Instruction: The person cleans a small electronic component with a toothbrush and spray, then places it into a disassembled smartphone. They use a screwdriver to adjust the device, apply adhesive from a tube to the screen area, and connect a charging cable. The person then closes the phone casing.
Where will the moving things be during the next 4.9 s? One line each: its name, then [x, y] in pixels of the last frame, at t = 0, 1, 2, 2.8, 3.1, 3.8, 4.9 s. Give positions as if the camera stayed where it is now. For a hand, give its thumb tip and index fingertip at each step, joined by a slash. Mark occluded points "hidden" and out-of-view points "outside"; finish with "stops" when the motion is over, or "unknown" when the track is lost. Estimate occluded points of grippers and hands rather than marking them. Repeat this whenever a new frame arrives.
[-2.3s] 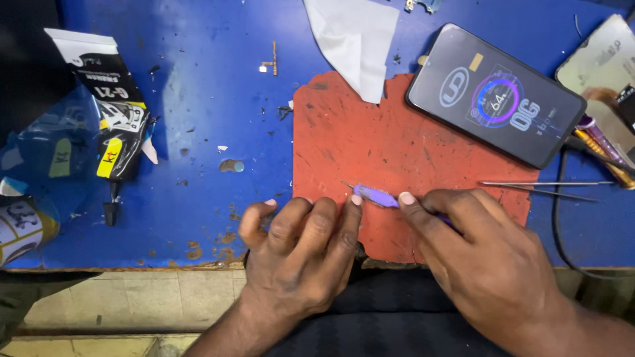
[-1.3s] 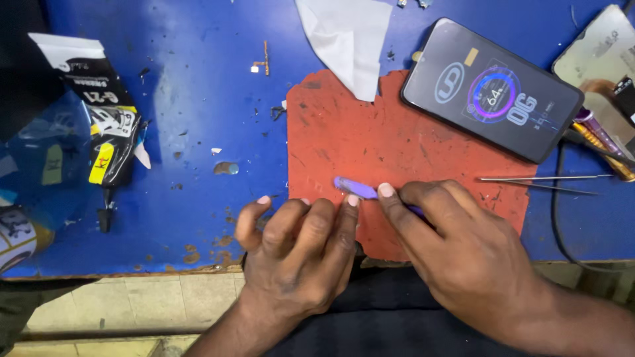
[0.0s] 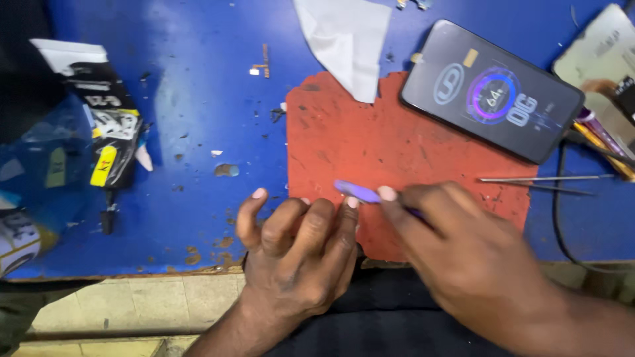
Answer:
purple toothbrush: [407, 208] [423, 171] [436, 192] [459, 187] [459, 187] [459, 187] outside
small black electronic component: hidden [351, 190] [350, 222] [362, 222] [349, 216] hidden hidden
left hand: [347, 228]/[350, 200] [344, 231]/[349, 203] [344, 234]/[336, 225] [351, 246]/[340, 233] [294, 253]/[280, 254] [237, 268]/[235, 263] unknown
right hand: [412, 240]/[391, 197] [430, 187]/[423, 160] [425, 201]/[429, 188] [381, 234]/[394, 224] [373, 226]/[383, 222] [308, 225]/[296, 215] [58, 310]/outside

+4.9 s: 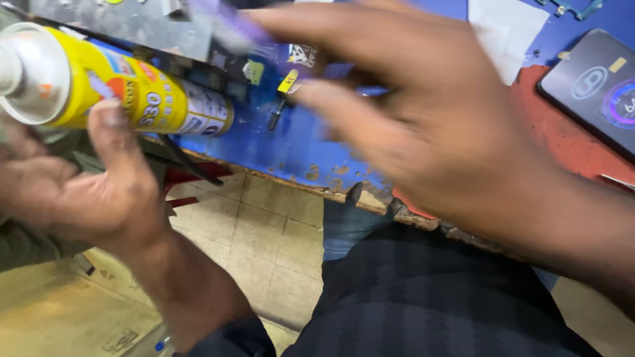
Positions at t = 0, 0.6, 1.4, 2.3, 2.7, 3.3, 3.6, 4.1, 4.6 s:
purple toothbrush: [283, 52] [43, 47] [37, 58] [51, 66] [286, 64] [434, 169] [440, 169] [435, 173] [435, 174]
small black electronic component: hidden hidden hidden hidden [342, 143] [356, 151] hidden hidden hidden
yellow spray can: hidden [88, 100] [87, 102] [95, 114] [178, 144] stops
right hand: [332, 96]/[301, 35] [82, 61]/[31, 18] [65, 74]/[3, 31] [67, 80]/[29, 49] [339, 93]/[303, 53] [431, 184]/[403, 154] [423, 182]/[404, 154] [413, 179]/[410, 160] [416, 180]/[403, 154]

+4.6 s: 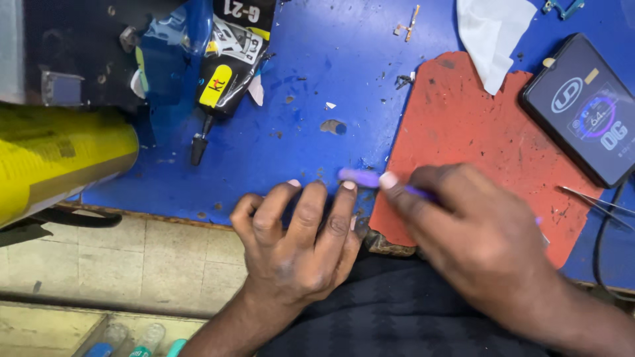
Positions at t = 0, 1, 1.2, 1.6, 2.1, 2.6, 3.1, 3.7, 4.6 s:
purple toothbrush: [427, 195] [494, 172] [503, 177] [503, 182] [502, 202] [468, 219] [491, 212] [512, 206] [435, 246]
small black electronic component: hidden [356, 184] [362, 186] [390, 196] [423, 208] [422, 204] [421, 206] [442, 206] hidden
left hand: [350, 219]/[347, 185] [341, 204]/[335, 185] [339, 194]/[336, 175] [358, 208]/[354, 192] [377, 225]/[383, 207] [373, 225]/[388, 205] [376, 227]/[389, 205] [417, 217]/[401, 201] [390, 235]/[385, 221]
right hand: [410, 207]/[397, 179] [485, 174]/[481, 152] [487, 178]/[487, 158] [490, 180]/[489, 160] [498, 206]/[489, 182] [449, 224]/[453, 210] [485, 213]/[485, 205] [508, 214]/[505, 190] [427, 269]/[421, 228]

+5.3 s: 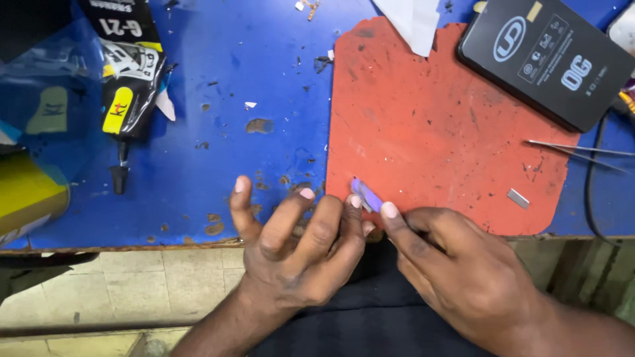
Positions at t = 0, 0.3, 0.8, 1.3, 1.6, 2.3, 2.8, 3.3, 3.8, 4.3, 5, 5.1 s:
purple toothbrush: [407, 228] [403, 221] [420, 201] [404, 226] [400, 225] [405, 230] [398, 200] [427, 232] [401, 183] [456, 176] [452, 140] [452, 140]
small black electronic component: hidden hidden [361, 192] hidden hidden hidden [356, 194] [359, 194] [355, 195] [350, 193] [364, 213] [375, 212]
left hand: [359, 217]/[349, 209] [359, 216]/[349, 210] [357, 223]/[349, 212] [362, 220]/[349, 209] [361, 220]/[349, 209] [359, 220]/[348, 214] [352, 220]/[347, 214] [350, 224]/[346, 218] [356, 223]/[348, 212] [349, 215]/[343, 204] [362, 221]/[351, 215] [369, 221]/[365, 213]
right hand: [392, 243]/[378, 205] [396, 246]/[381, 204] [411, 228]/[400, 188] [408, 255]/[390, 216] [404, 260]/[387, 212] [402, 257]/[382, 206] [407, 240]/[386, 194] [424, 252]/[412, 219] [402, 214]/[393, 175] [459, 194]/[470, 158] [443, 199]/[460, 187] [430, 222]/[449, 200]

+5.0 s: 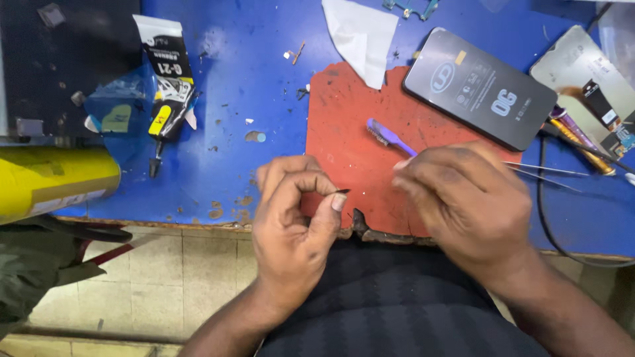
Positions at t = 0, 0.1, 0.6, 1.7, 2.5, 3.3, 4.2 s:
small black electronic component: [340, 191] [347, 187] [376, 189] hidden [486, 109] [465, 120] [415, 182]
left hand: [339, 198]/[330, 192] [343, 194]/[340, 188] [369, 199]/[369, 194] [423, 132]/[420, 100] [371, 189]/[363, 160] [389, 182]/[392, 159] [393, 182]/[399, 169]
right hand: [398, 181]/[405, 167] [386, 192]/[395, 173] [395, 192]/[408, 178] [492, 168]/[498, 159] [513, 91]/[536, 88] [488, 111]/[513, 103] [429, 193]/[438, 186]

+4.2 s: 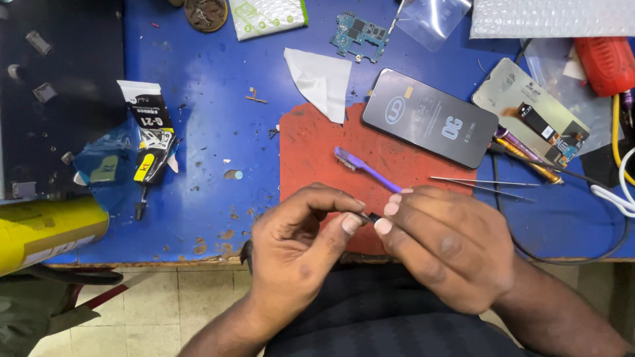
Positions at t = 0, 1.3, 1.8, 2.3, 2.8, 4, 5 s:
purple toothbrush: [395, 187] [395, 187] [395, 187] [395, 187] [394, 188] [515, 96] [515, 96]
small black electronic component: [370, 216] [361, 210] [364, 224] [351, 215] hidden hidden hidden
black smartphone with printed screen protector: [430, 118] [430, 118] [430, 118] [430, 118] [430, 118] [417, 133] [389, 197]
left hand: [352, 218]/[355, 206] [343, 213]/[346, 200] [353, 223]/[352, 214] [347, 227]/[340, 212] [295, 195]/[291, 185] [291, 194]/[286, 175] [324, 189]/[319, 188]
right hand: [385, 226]/[387, 219] [376, 206]/[374, 214] [375, 211]/[369, 221] [362, 210]/[359, 213] [393, 200]/[389, 172] [417, 182]/[425, 77] [384, 237]/[391, 161]

